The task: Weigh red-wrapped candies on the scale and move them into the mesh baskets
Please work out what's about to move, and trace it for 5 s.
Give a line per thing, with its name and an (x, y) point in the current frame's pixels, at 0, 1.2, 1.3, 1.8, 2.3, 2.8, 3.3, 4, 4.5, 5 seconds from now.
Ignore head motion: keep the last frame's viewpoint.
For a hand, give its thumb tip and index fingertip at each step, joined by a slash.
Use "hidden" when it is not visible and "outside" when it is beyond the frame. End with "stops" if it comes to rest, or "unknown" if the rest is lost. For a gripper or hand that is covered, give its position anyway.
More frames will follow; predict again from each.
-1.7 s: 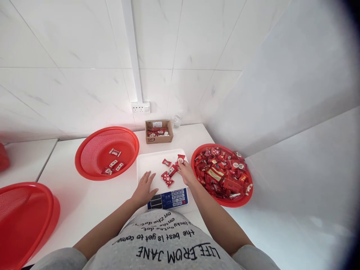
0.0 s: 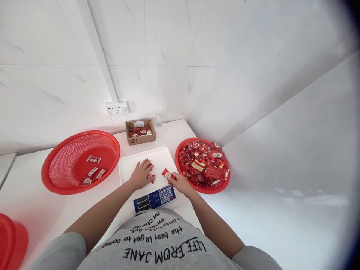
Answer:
small red candy: hidden hidden hidden hidden hidden (185, 169) (152, 166) stops
left hand: (155, 176)/(154, 166) (136, 186)/(134, 176) (134, 187)/(133, 176) (136, 187)/(136, 177) (137, 187)/(137, 177) (137, 188)/(137, 178) (138, 191)/(139, 181) (145, 193)/(147, 182) (142, 195)/(144, 185) (141, 195)/(143, 186)
right hand: (167, 177)/(168, 180) (182, 171)/(186, 166) (182, 171)/(186, 167) (183, 169)/(183, 172) (182, 172)/(180, 170) (182, 169)/(182, 172) (161, 172)/(159, 166) (182, 168)/(180, 165) (184, 174)/(183, 169) (187, 176)/(185, 172)

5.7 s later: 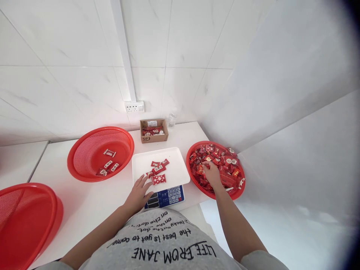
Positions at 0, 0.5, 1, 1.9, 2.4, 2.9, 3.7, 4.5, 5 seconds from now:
red mesh basket: (101, 154) (101, 154) (101, 154) (101, 154) (89, 166) (76, 175) outside stops
red mesh basket: (20, 226) (20, 226) (20, 226) (20, 226) (20, 226) (69, 185) (99, 160) (100, 156) (100, 156)
red polka-dot candy: (159, 179) (159, 179) (159, 179) (159, 179) (159, 179) (159, 179) (159, 179) (155, 178) (139, 164)
orange-red candy with gold print: (206, 164) (166, 174) stops
left hand: (150, 192)/(153, 184) (150, 192)/(153, 184) (152, 188)/(155, 180) (162, 175)/(165, 166) (65, 182)/(39, 185) unknown
right hand: (203, 165)/(202, 164) (177, 166)/(179, 163) (196, 169)/(196, 164) (193, 175)/(192, 172) stops

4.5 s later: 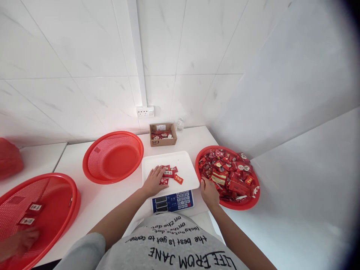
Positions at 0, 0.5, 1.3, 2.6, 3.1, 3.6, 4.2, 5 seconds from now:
red polka-dot candy: (164, 181) (148, 166) (131, 151) stops
left hand: (167, 185)/(165, 168) (166, 180)/(166, 174) (178, 178)/(175, 164) (133, 168)/(132, 169) (136, 175)/(136, 170) (150, 180)/(149, 174) (163, 184)/(163, 179) (169, 188)/(169, 184)

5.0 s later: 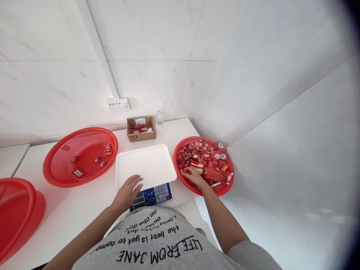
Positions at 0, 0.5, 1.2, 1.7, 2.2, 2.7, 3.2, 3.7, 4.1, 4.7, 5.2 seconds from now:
red and white candy: hidden (182, 162) (142, 171) (142, 175) hidden hidden hidden hidden (142, 172) stops
orange-red candy with gold print: hidden hidden (142, 164) (142, 161) (146, 161) (142, 166) (142, 171) (140, 177) (138, 174) stops
dark red candy: hidden hidden hidden (154, 162) (156, 168) (158, 165) (152, 167) (149, 171) (149, 171) (146, 171) (145, 169)
left hand: (141, 184)/(143, 180) (141, 187)/(143, 183) (140, 182)/(141, 174) (141, 175)/(144, 170) (152, 178)/(155, 170) (142, 179)/(145, 170) (141, 183)/(147, 173) (146, 181)/(146, 171) (146, 180)/(144, 167) (143, 180)/(143, 176) (141, 179)/(142, 176)
right hand: (182, 173)/(183, 171) (186, 163)/(187, 163) (154, 166)/(153, 163) (158, 164)/(159, 157) (163, 161)/(164, 156) (160, 171)/(159, 165) (153, 172)/(152, 166) (152, 176)/(149, 170) (152, 176)/(154, 175) (151, 175)/(152, 175) (151, 168)/(146, 159)

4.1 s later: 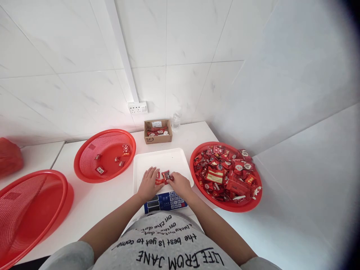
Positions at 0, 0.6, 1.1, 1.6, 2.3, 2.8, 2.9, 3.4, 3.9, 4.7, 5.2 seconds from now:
red and white candy: (158, 175) (158, 175) (157, 175) (153, 171) (155, 169) hidden hidden hidden (151, 164) stops
dark red candy: (166, 175) (164, 175) (163, 172) (162, 169) stops
left hand: (161, 183)/(160, 170) (159, 183)/(159, 179) (157, 181)/(158, 179) (157, 179)/(157, 171) (154, 174)/(155, 168) (164, 178)/(162, 167) (168, 180)/(167, 169) (163, 173)/(161, 162) (155, 180)/(153, 169) (154, 181)/(153, 171) (153, 182)/(152, 173)
right hand: (168, 180)/(170, 179) (167, 179)/(168, 179) (168, 172)/(163, 162) (167, 169)/(164, 164) (166, 169)/(164, 166) (179, 165)/(176, 162) (197, 170)/(195, 167) (204, 185)/(203, 180) (197, 179)/(199, 174) (196, 172)/(198, 172) (204, 172)/(206, 170)

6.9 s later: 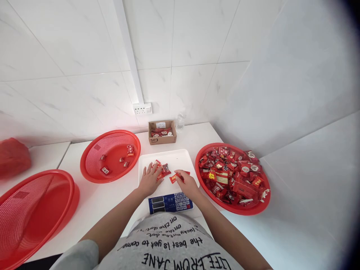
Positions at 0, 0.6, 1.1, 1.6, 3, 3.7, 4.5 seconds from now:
red mesh basket: (31, 218) (31, 218) (31, 218) (31, 218) (31, 218) (33, 233) (71, 183)
orange-red candy with gold print: (175, 178) (177, 176) (168, 202) hidden hidden hidden hidden
left hand: (162, 179)/(161, 168) (160, 180)/(159, 172) (172, 187)/(171, 188) (160, 169)/(159, 166) (172, 194)/(175, 184) (112, 199)/(103, 188) (128, 178)/(126, 166)
right hand: (177, 177)/(173, 172) (179, 177)/(176, 172) (170, 199)/(163, 198) unknown

